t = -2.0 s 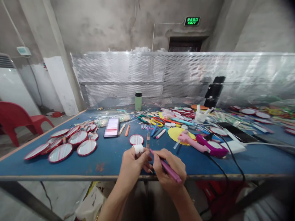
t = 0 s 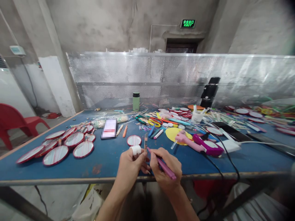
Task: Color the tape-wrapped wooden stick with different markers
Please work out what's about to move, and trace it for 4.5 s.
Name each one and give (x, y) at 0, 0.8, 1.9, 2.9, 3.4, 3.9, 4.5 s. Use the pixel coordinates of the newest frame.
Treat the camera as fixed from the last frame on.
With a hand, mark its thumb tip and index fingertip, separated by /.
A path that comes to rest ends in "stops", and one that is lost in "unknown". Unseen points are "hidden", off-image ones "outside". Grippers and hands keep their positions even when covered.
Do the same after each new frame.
tape-wrapped wooden stick: (146, 147) (146, 147) (145, 147) (145, 147) (144, 145) (141, 143) (146, 148)
purple marker: (163, 165) (162, 165) (163, 166) (161, 141) (164, 136) stops
orange marker: (125, 131) (125, 131) (125, 131) (125, 131) (125, 131) (123, 134) (181, 143)
left hand: (149, 152)/(148, 155) (150, 152)/(149, 155) (150, 151)/(148, 155) (149, 152)/(147, 154) (147, 150)/(147, 153) (144, 147)/(144, 150) (151, 154)/(149, 158)
right hand: (153, 154)/(151, 155) (152, 155)/(149, 155) (154, 155)/(150, 156) (165, 135)/(163, 138) (150, 129)/(152, 132) (123, 134)/(126, 133) (175, 138)/(171, 137)

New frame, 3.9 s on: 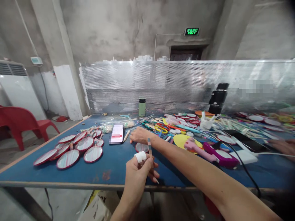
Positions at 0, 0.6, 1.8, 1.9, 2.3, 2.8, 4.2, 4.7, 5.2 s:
tape-wrapped wooden stick: (150, 151) (156, 157) stops
orange marker: (131, 140) (196, 155) (181, 160) (180, 160) (180, 160) (180, 160) stops
left hand: (154, 156)/(154, 159) (162, 163)/(159, 167) stops
right hand: (131, 140)/(133, 139) (186, 148)/(183, 147) (169, 155)/(166, 154) (169, 155)/(166, 154) (169, 156)/(166, 155) stops

